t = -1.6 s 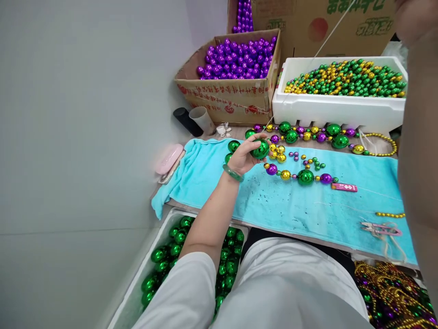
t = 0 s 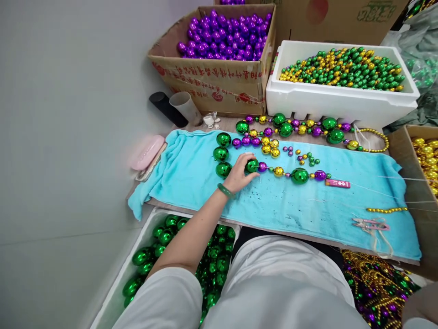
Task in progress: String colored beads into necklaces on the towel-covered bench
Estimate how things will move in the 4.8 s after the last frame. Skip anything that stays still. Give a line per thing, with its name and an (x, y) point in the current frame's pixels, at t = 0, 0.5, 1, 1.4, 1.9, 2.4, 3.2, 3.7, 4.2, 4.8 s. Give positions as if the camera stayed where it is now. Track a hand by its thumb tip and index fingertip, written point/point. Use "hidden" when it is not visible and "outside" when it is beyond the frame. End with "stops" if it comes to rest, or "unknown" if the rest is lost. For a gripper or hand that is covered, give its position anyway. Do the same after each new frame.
large green bead: (252, 166) (251, 166) (251, 161) (250, 159) (253, 164) (261, 163) (266, 177) stops
long needle with white thread: hidden hidden hidden hidden (359, 139) (363, 148) (337, 143) (325, 167) (316, 174) (308, 171)
partly strung bead strand: (295, 175) (295, 175) (295, 175) (295, 175) (308, 167) (313, 171) stops
left hand: (259, 174)/(257, 160) (252, 173)/(252, 159) (255, 168)/(256, 165) (251, 166)/(257, 162) (247, 160)/(248, 159) (254, 156)/(254, 155) (281, 149)/(282, 149) (297, 149)/(298, 148) (288, 142)/(294, 137) (289, 148)/(293, 141)

